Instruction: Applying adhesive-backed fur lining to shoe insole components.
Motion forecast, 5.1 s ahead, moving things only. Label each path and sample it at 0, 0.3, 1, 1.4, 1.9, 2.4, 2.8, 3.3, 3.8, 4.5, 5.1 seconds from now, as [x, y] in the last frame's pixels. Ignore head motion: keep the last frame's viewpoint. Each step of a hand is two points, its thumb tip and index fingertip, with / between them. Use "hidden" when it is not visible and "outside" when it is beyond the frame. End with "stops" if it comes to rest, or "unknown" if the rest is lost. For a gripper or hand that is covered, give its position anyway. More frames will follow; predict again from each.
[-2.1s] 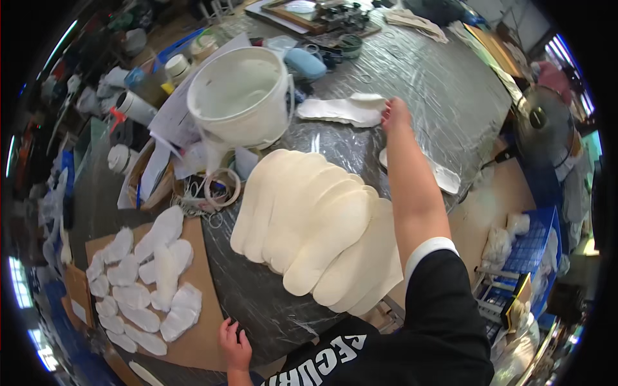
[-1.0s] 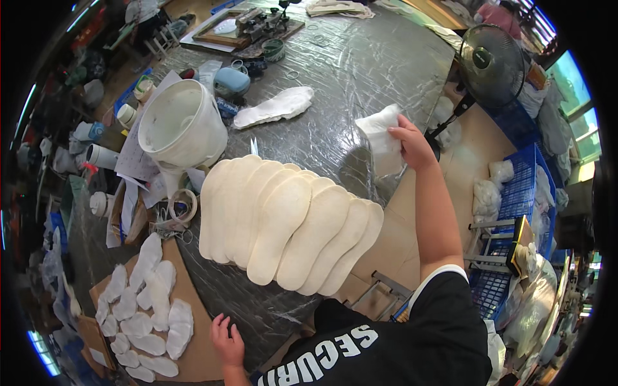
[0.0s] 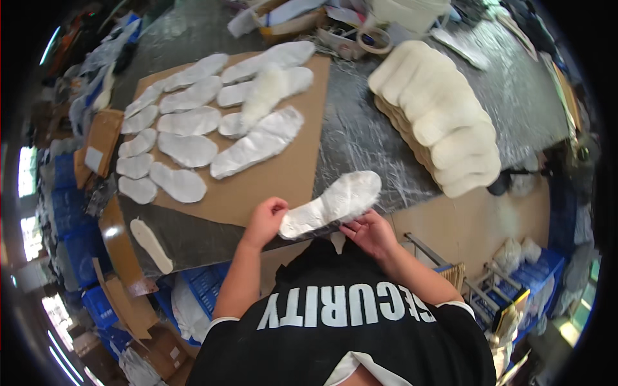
white fur insole lining: [331, 205] [335, 205] [354, 194] [354, 194] [354, 194] [354, 194] [354, 194] [354, 194] hidden hidden hidden
cream felt insole marked 4: [464, 145] [464, 145] [464, 145] [464, 145] [493, 140] [438, 150] [298, 174] [336, 205] [337, 207] [337, 205] [341, 212]
left hand: [284, 211]/[286, 208] [272, 209]/[275, 207] [291, 210]/[295, 206] [421, 181]/[432, 174] [420, 147]/[422, 137] [415, 110]/[448, 140] [320, 213]/[301, 175] [318, 244]/[314, 211] [318, 239]/[318, 208] [318, 233]/[318, 204] [327, 242]/[328, 206]
right hand: [357, 218]/[352, 205] [374, 215]/[376, 197] [421, 213]/[424, 203] [436, 181]/[453, 168] [514, 149]/[513, 147] [438, 210]/[444, 195] [385, 202]/[386, 183] [375, 201]/[367, 190] [373, 200]/[364, 188] [374, 199]/[364, 188] [355, 237]/[332, 193]

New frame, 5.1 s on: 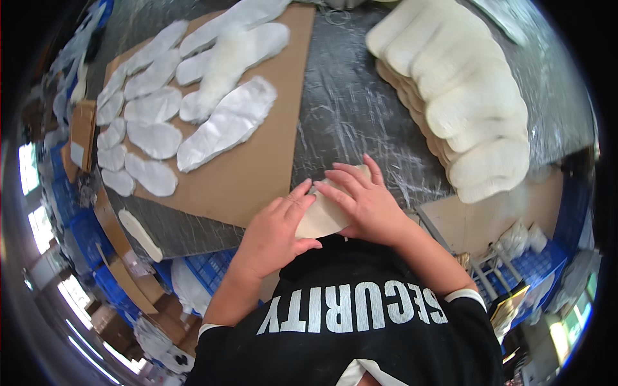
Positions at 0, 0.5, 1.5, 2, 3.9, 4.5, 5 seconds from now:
white fur insole lining: hidden [287, 202] [272, 219] [276, 215] [280, 226] [280, 222] [287, 215]
cream felt insole marked 4: [326, 208] [318, 221] [327, 217] [329, 209] [310, 230] [322, 228] [323, 225]
left hand: [309, 243]/[311, 202] [280, 238]/[276, 223] [282, 218]/[288, 217] [285, 213]/[291, 213] [283, 239]/[277, 236] [293, 228]/[288, 223] [277, 217]/[275, 215]
right hand: [345, 234]/[316, 186] [356, 238]/[334, 192] [317, 214]/[311, 212] [325, 199]/[322, 196] [328, 234]/[316, 213] [305, 216]/[310, 215] [315, 221]/[310, 210]

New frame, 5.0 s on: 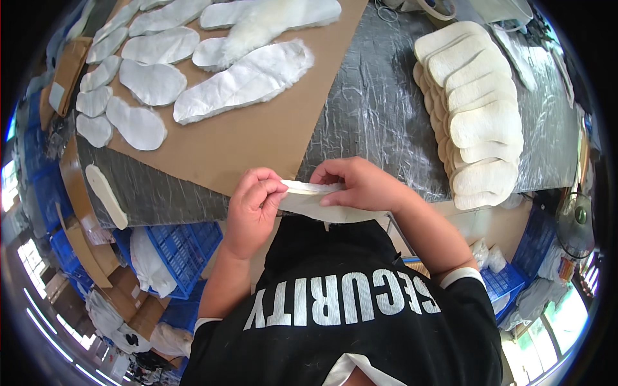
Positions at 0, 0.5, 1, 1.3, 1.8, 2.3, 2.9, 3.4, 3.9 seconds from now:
white fur insole lining: [314, 187] [301, 189] [296, 192] [295, 192] [293, 191] [355, 196] [361, 227] [355, 236] [355, 241]
cream felt insole marked 4: [328, 207] [329, 212] [324, 214] [321, 215] [309, 212] [336, 166] [349, 203] [340, 210] [346, 217]
left hand: [281, 192]/[280, 189] [288, 193]/[286, 190] [287, 194]/[284, 191] [284, 193]/[281, 191] [280, 194]/[274, 181] [315, 198]/[314, 190] [319, 212]/[307, 183] [307, 216]/[312, 191] [325, 232]/[304, 203]
right hand: [322, 202]/[316, 189] [307, 191]/[305, 184] [306, 195]/[307, 192] [305, 200]/[303, 192] [312, 210]/[311, 196] [339, 168]/[325, 176] [330, 203]/[315, 211] [326, 218]/[307, 225] [321, 227]/[306, 233]

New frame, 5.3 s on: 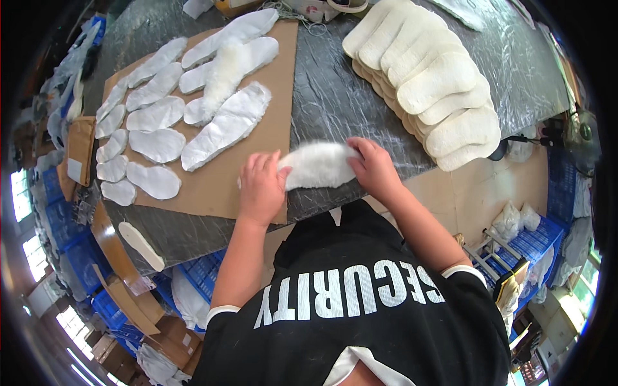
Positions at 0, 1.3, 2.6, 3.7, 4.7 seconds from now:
white fur insole lining: [311, 166] [153, 233] [130, 250] stops
cream felt insole marked 4: hidden [142, 241] [130, 246] stops
white fur insole lining: [227, 125] [227, 125] [251, 148] [274, 148] [283, 143]
cream felt insole marked 4: [436, 82] [436, 82] [436, 82] [436, 82] [364, 142]
left hand: [291, 174]/[282, 164] [150, 240]/[144, 250] [214, 187]/[213, 184] [325, 143]/[328, 135] [279, 177]/[271, 151]
right hand: [342, 170]/[340, 146] [363, 142]/[364, 129] [303, 118]/[305, 113] [364, 151]/[376, 142] [389, 137]/[366, 126]

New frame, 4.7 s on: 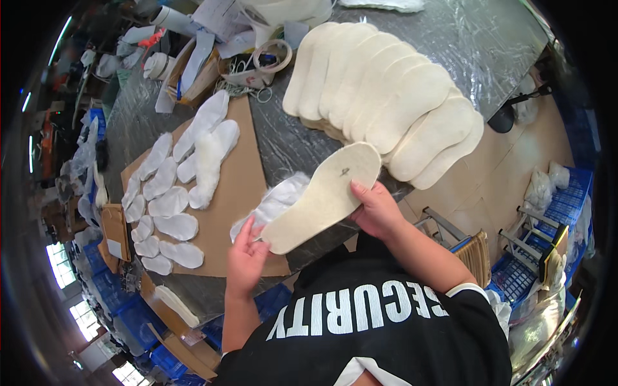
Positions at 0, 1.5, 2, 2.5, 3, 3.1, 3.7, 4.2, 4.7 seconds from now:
cream felt insole marked 4: [323, 198] [267, 185] [244, 192] [232, 191] [266, 214] [270, 211] [277, 208] stops
left hand: [268, 242]/[260, 220] [237, 230]/[233, 198] [231, 238]/[220, 190] [216, 236]/[214, 192] [244, 254]/[239, 224] [248, 251]/[245, 222] [254, 245]/[251, 219] [256, 245]/[254, 218] [256, 242]/[255, 216]
right hand: [356, 179]/[336, 172] [338, 181]/[319, 166] [329, 177]/[310, 165] [327, 166]/[308, 155] [325, 204]/[315, 189] [322, 205]/[312, 189] stops

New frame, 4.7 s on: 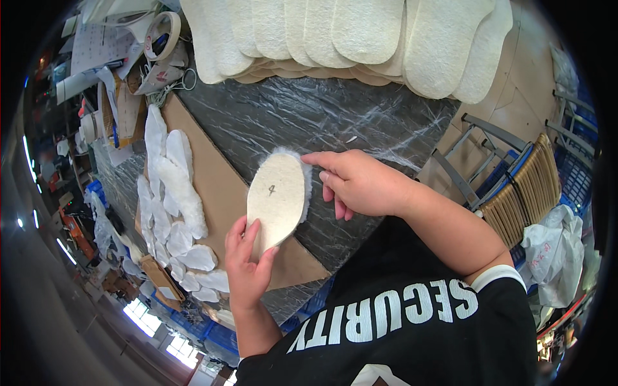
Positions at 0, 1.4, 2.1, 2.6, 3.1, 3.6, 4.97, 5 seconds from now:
white fur insole lining: [305, 185] [277, 207] [270, 205] [270, 204] [267, 206] [273, 212] [296, 224] [296, 225]
cream felt insole marked 4: [274, 205] [291, 221] [279, 219] [277, 217] [274, 218] [271, 217] [304, 193] [304, 194]
left hand: [273, 251]/[257, 223] [267, 240]/[255, 229] [262, 232]/[256, 225] [262, 227]/[254, 224] [262, 227]/[256, 221] [265, 236]/[265, 229] [291, 242]/[293, 242] [291, 241]/[293, 241]
right hand: [325, 176]/[306, 165] [346, 224]/[293, 170] [303, 226]/[269, 191] [290, 193]/[271, 186] [293, 216]/[260, 201] [285, 229]/[261, 228] [305, 238]/[285, 235] [306, 239]/[286, 236]

